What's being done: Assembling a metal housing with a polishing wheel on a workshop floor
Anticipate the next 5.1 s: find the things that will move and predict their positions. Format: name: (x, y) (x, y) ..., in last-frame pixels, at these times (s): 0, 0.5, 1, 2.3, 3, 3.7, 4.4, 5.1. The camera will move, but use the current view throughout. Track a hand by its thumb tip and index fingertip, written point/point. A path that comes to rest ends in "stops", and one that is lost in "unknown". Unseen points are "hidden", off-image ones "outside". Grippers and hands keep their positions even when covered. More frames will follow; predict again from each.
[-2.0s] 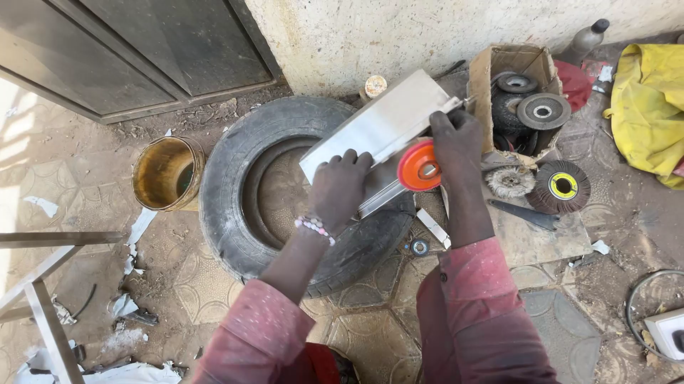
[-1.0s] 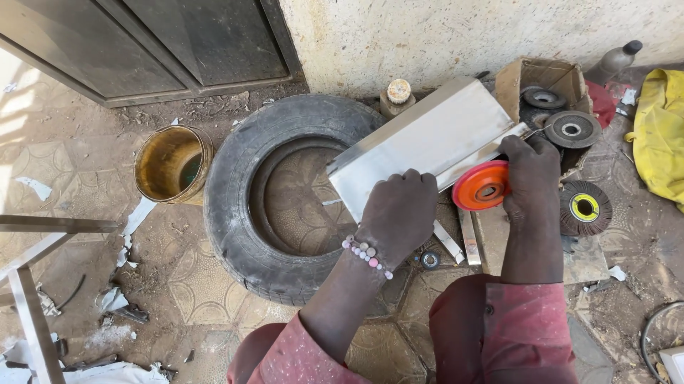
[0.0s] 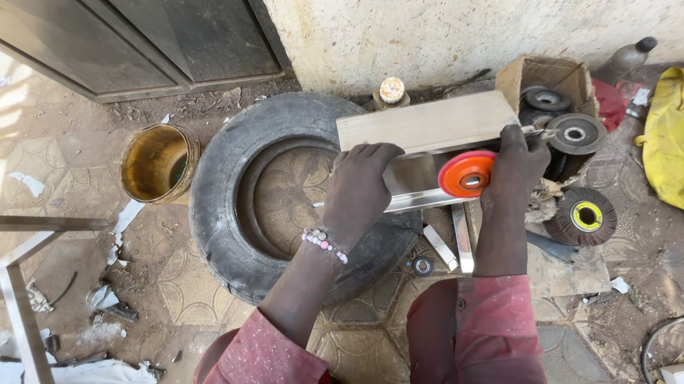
stainless steel housing: (427, 149) (425, 150) (421, 150) (423, 151) (414, 151) (397, 156) (394, 158) (390, 161)
orange polishing wheel: (469, 174) (462, 173) (465, 173) (507, 180) (486, 179) (472, 178) (472, 183) (472, 185)
left hand: (376, 175)/(401, 153) (368, 173)/(395, 152) (388, 162)/(397, 142) (370, 158)/(380, 146) (365, 153)/(366, 142) (373, 143)/(365, 141) (372, 146)/(364, 147) (370, 148)/(363, 150)
right hand: (510, 131)/(509, 140) (504, 130)/(507, 136) (507, 129)/(506, 130) (564, 151)/(567, 144) (496, 122)/(514, 121) (483, 117)/(488, 124) stops

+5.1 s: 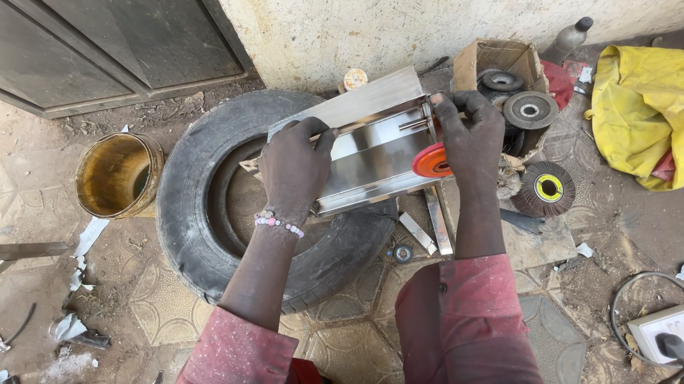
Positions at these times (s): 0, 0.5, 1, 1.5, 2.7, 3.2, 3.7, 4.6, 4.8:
left hand: (334, 132)/(328, 136) (337, 130)/(331, 134) (330, 127)/(326, 129) (331, 127)/(327, 128) (336, 129)/(331, 126) (337, 129)/(332, 125) stops
right hand: (437, 94)/(442, 103) (449, 93)/(445, 101) (454, 89)/(451, 99) stops

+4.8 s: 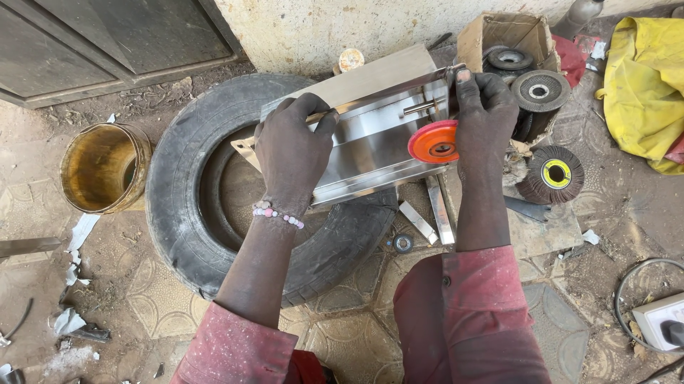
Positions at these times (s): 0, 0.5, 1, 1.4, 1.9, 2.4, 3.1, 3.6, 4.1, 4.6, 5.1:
stainless steel housing: (356, 126) (358, 128) (369, 119) (368, 127) (376, 133) stops
orange polishing wheel: (436, 142) (439, 145) (447, 148) (449, 149) (461, 158) (456, 155) (462, 158) (461, 156) stops
left hand: (334, 116)/(328, 113) (334, 119)/(330, 115) (289, 126)/(251, 90) (279, 124)/(227, 93) (284, 152)/(282, 145) (283, 156)/(281, 152) (273, 106)/(268, 112) (268, 105)/(266, 114) (271, 110)/(264, 121) stops
right hand: (461, 68)/(456, 82) (462, 72)/(458, 83) (487, 80)/(475, 102) (485, 83)/(471, 101) (490, 90)/(481, 99) (493, 88)/(482, 99) (499, 94)/(487, 110) (496, 92)/(483, 108) (495, 91)/(485, 106) (496, 88)/(484, 107) (493, 92)/(479, 105)

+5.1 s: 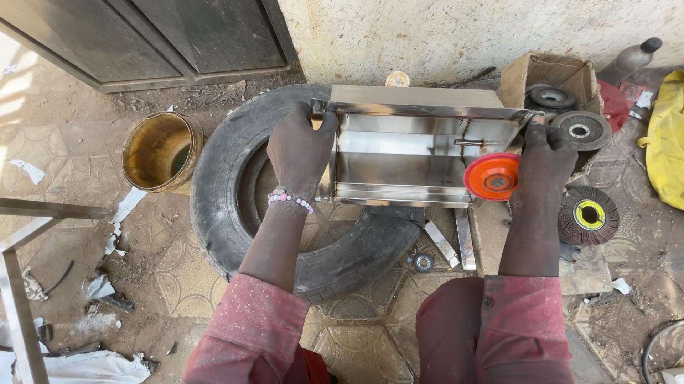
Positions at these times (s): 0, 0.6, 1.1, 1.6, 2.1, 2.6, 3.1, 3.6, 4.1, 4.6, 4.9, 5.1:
right hand: (537, 124)/(521, 135) (539, 117)/(525, 134) (539, 124)/(528, 135) (541, 126)/(528, 132) (540, 126)/(533, 132) (538, 124)/(529, 128) (539, 121)/(528, 128) (540, 120)/(533, 123) (525, 113)/(532, 121) (524, 118)/(532, 121) (528, 114)/(533, 120) (527, 112)/(533, 120)

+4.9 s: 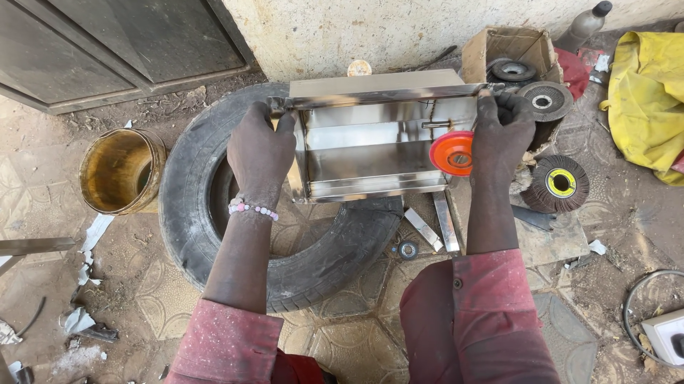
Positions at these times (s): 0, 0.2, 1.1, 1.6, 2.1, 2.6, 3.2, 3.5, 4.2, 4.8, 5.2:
stainless steel housing: (381, 135) (380, 136) (355, 153) (341, 153) (311, 130) (338, 144) (374, 152) (398, 152) (403, 156) (402, 158) (392, 156)
orange polishing wheel: (456, 154) (457, 154) (476, 208) (494, 214) (466, 195) (466, 209) (465, 202) (456, 189) (461, 188) (470, 181) (466, 180)
left hand: (289, 116)/(276, 125) (290, 115)/(275, 125) (283, 134)/(293, 175) (326, 163)/(328, 154) (286, 168)/(284, 153) (303, 184)/(310, 157) (319, 195)/(331, 175) (343, 191)/(356, 165) (343, 194)/(360, 168) (343, 195)/(359, 170) (333, 192)/(346, 172)
right hand: (486, 92)/(493, 97) (486, 90)/(492, 98) (433, 182)/(446, 175) (444, 174)/(452, 176) (437, 136)/(441, 143) (410, 153)/(421, 141) (420, 145)/(418, 121) (419, 120)/(440, 69) (433, 105)/(470, 52) (445, 107)/(466, 56) (450, 97)/(465, 52)

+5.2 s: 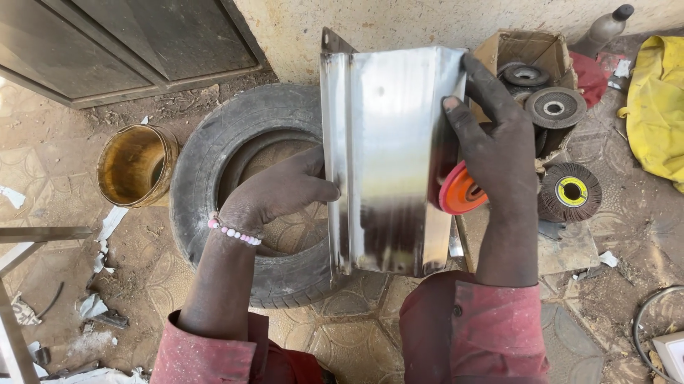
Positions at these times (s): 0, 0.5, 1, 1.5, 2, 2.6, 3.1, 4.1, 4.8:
stainless steel housing: (391, 160) (386, 157) (391, 158) (401, 163) (395, 143) (389, 160) (375, 124) (372, 128) (365, 128)
orange polishing wheel: (465, 187) (451, 186) (456, 184) (464, 181) (471, 202) (474, 213) (474, 215) (450, 199) (458, 190)
left hand: (331, 194)/(346, 174) (329, 193)/(346, 165) (333, 194)/(348, 167) (355, 182)/(354, 151) (371, 138)/(364, 133) (377, 182)/(408, 150) (376, 177)/(386, 179) (339, 178)/(311, 121) (350, 169)/(324, 112)
right hand: (451, 103)/(468, 58) (435, 100)/(455, 50) (433, 93)/(475, 46) (439, 96)/(474, 54) (458, 99)/(493, 66) (459, 130)/(457, 106) (466, 127)/(470, 98) (391, 101)/(428, 63) (407, 103)/(436, 56)

